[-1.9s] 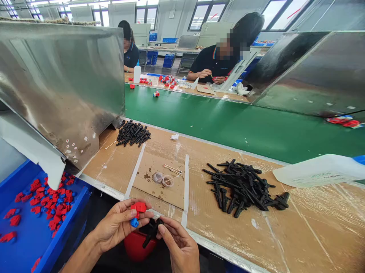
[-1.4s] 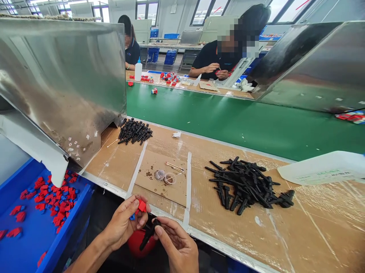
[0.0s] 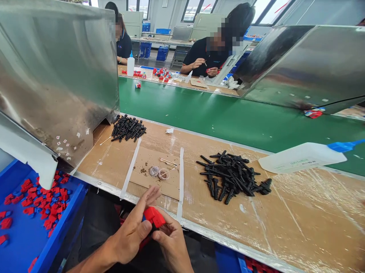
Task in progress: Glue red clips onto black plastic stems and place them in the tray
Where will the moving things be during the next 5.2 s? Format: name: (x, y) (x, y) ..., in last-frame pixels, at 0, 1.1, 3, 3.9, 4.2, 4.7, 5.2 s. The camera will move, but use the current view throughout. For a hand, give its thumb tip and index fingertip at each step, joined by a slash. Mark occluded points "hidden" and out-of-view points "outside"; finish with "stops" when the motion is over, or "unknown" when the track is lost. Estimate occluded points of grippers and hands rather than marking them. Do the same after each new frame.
red and blue clip: (154, 217) (176, 228) outside hidden hidden hidden hidden
black plastic stem: hidden hidden hidden (275, 203) (178, 207) (153, 184) (153, 184)
left hand: (150, 222)/(154, 188) (162, 236)/(170, 217) unknown
right hand: (155, 236)/(147, 208) (169, 243)/(170, 215) outside (282, 215)/(271, 206) (189, 215)/(180, 221) (169, 169)/(168, 169) (179, 174)/(180, 174)

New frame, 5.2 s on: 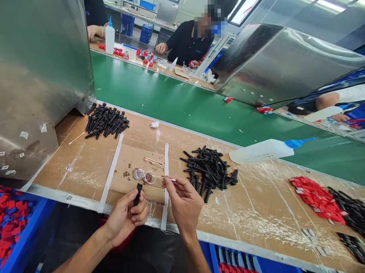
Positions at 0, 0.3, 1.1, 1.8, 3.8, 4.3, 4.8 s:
black plastic stem: (137, 195) (138, 195) (138, 196) (137, 198) hidden hidden (130, 261)
cotton swab: (161, 177) (163, 181) (155, 191) (155, 190) (154, 177) stops
left hand: (138, 190)/(142, 201) (138, 189)/(143, 200) (137, 190)/(143, 201) (137, 192)/(143, 202) (32, 217)/(33, 228) (7, 216)/(5, 215) (42, 244)/(61, 230)
right hand: (167, 180)/(167, 178) (166, 181)/(168, 180) (157, 191)/(159, 192) (157, 192)/(160, 191) unknown

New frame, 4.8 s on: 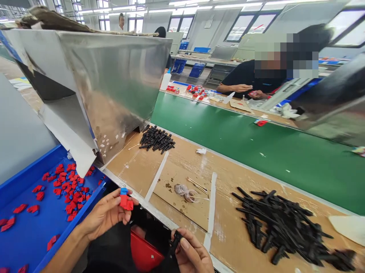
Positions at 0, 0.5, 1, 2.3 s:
black plastic stem: (174, 246) (190, 246) (177, 234) (180, 260)
red and blue clip: (126, 200) (164, 212) (170, 210) (189, 243)
left hand: (123, 195)/(132, 194) (167, 223)/(169, 210) (166, 205)/(172, 215) (191, 237)/(191, 253)
right hand: (181, 240)/(178, 233) (202, 239)/(196, 232) (185, 229)/(185, 224) (192, 266)/(181, 225)

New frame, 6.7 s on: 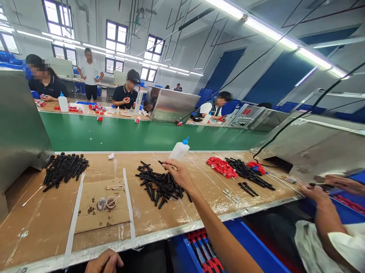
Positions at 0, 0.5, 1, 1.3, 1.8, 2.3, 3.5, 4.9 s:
cotton swab: (115, 199) (115, 199) (115, 201) (114, 201) (122, 200) (120, 211) (115, 217) (121, 201)
black plastic stem: (166, 165) (113, 240) (102, 229) (101, 228) (101, 227) (101, 227) (100, 229) (99, 230)
right hand: (163, 166)/(160, 164) (124, 242)/(111, 240) (115, 202)/(114, 200) (114, 201)/(112, 199) (124, 198)/(125, 196) (122, 211)/(120, 207) (117, 220)/(114, 213) (120, 201)/(122, 200)

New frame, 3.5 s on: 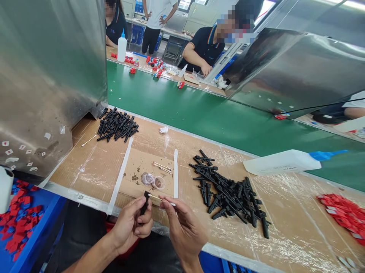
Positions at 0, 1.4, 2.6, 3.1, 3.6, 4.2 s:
cotton swab: (161, 199) (170, 185) (165, 184) stops
black plastic stem: (144, 204) (143, 205) hidden hidden (142, 243) (159, 249)
red and blue clip: hidden hidden hidden hidden (23, 229) (153, 219)
left hand: (145, 196)/(149, 208) (144, 197)/(149, 207) (64, 221)/(66, 239) unknown
right hand: (165, 205)/(164, 199) (173, 188)/(173, 185) unknown

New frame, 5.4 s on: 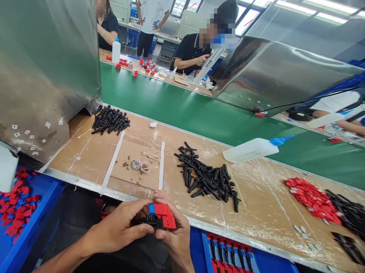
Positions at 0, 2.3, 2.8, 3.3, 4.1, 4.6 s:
black plastic stem: (149, 223) outside hidden hidden hidden hidden
red and blue clip: (163, 215) outside hidden hidden hidden hidden
black plastic stem: hidden hidden hidden hidden (152, 197) (134, 180)
right hand: (157, 235)/(155, 201) outside outside (251, 218)/(251, 214) (156, 207)/(147, 208) (154, 166)/(153, 165)

